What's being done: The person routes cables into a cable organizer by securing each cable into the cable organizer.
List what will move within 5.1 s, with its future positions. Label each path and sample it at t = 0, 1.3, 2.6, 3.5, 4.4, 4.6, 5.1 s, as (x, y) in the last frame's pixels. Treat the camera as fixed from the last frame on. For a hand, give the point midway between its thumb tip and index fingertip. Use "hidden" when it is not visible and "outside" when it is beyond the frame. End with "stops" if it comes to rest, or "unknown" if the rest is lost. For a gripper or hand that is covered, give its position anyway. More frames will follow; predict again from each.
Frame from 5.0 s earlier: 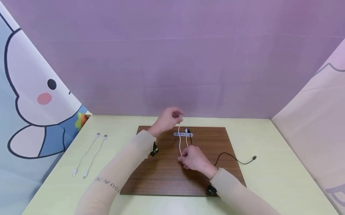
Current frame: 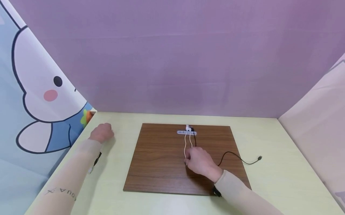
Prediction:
white USB cable: (92, 169) hidden (139, 131) (146, 140) (164, 139) (165, 140) (172, 141)
left hand: (108, 132) (120, 131) (142, 123) (155, 121) (169, 120) (170, 119) (175, 116)
right hand: (185, 162) (185, 163) (171, 153) (160, 150) (158, 150) (161, 151) (168, 153)

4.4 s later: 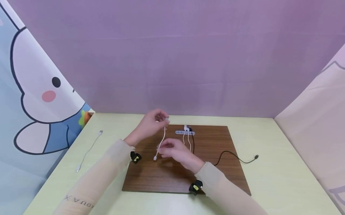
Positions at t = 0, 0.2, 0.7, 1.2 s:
white USB cable: (163, 139) (164, 139) (170, 140) (176, 140)
left hand: (167, 120) (168, 119) (173, 116) (175, 116)
right hand: (157, 150) (159, 151) (167, 153) (174, 154)

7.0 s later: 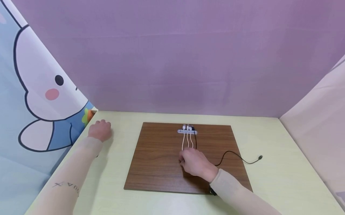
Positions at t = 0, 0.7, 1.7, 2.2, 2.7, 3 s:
left hand: (106, 130) (105, 132) (107, 131) (114, 130) (123, 128) (130, 128)
right hand: (180, 164) (181, 164) (180, 164) (180, 161) (175, 152) (171, 147)

